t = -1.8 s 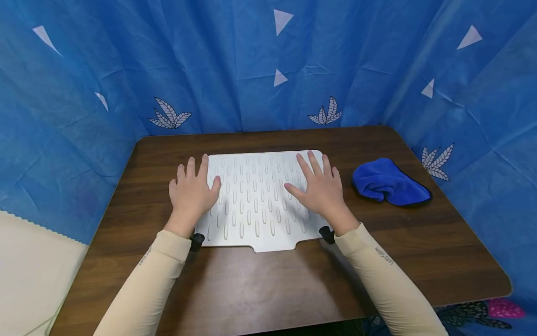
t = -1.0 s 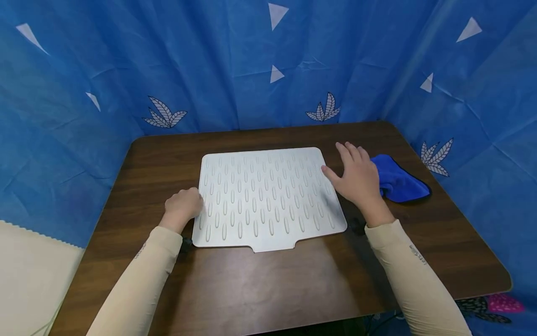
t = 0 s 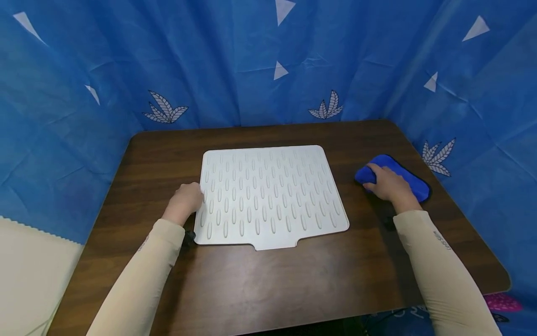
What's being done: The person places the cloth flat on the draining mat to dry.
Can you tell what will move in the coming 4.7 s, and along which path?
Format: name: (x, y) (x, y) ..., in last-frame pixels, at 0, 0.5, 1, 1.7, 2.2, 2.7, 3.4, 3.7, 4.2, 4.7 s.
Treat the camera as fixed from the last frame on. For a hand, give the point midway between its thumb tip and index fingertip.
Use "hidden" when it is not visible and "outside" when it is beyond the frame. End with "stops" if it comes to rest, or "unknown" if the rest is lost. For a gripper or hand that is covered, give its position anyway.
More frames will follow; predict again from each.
blue cloth with black trim: (392, 177) (388, 155) (358, 128) (278, 178) (280, 178) (282, 177) (286, 176) (287, 176) (281, 174) (277, 169)
left hand: (195, 197) (194, 198) (194, 197) (195, 196) (195, 196) (213, 174) (264, 175) (269, 176) (254, 174) (244, 166)
right hand: (368, 174) (385, 150) (358, 126) (284, 169) (302, 160) (312, 157) (309, 165) (305, 170) (304, 163) (304, 160)

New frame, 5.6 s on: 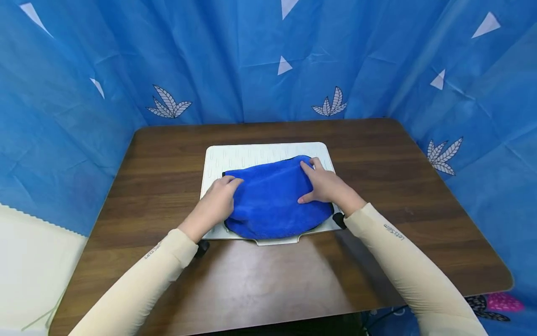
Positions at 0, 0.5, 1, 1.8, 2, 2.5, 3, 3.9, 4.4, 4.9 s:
blue cloth with black trim: (276, 198) (276, 199) (275, 199) (269, 184) (270, 183) (271, 184) (272, 186) (271, 191) stops
left hand: (235, 186) (229, 171) (229, 163) (218, 192) (220, 204) (226, 192) (223, 203) (259, 163) (253, 171) (244, 190)
right hand: (300, 180) (306, 160) (307, 157) (307, 176) (306, 191) (308, 195) (314, 196) (264, 161) (279, 166) (285, 182)

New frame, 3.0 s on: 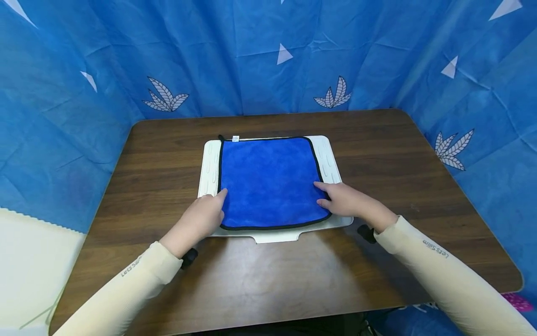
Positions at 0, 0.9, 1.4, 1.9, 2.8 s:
left hand: (220, 200) (258, 159) (251, 167) (241, 187) unknown
right hand: (314, 194) (263, 157) (278, 161) (285, 178) unknown

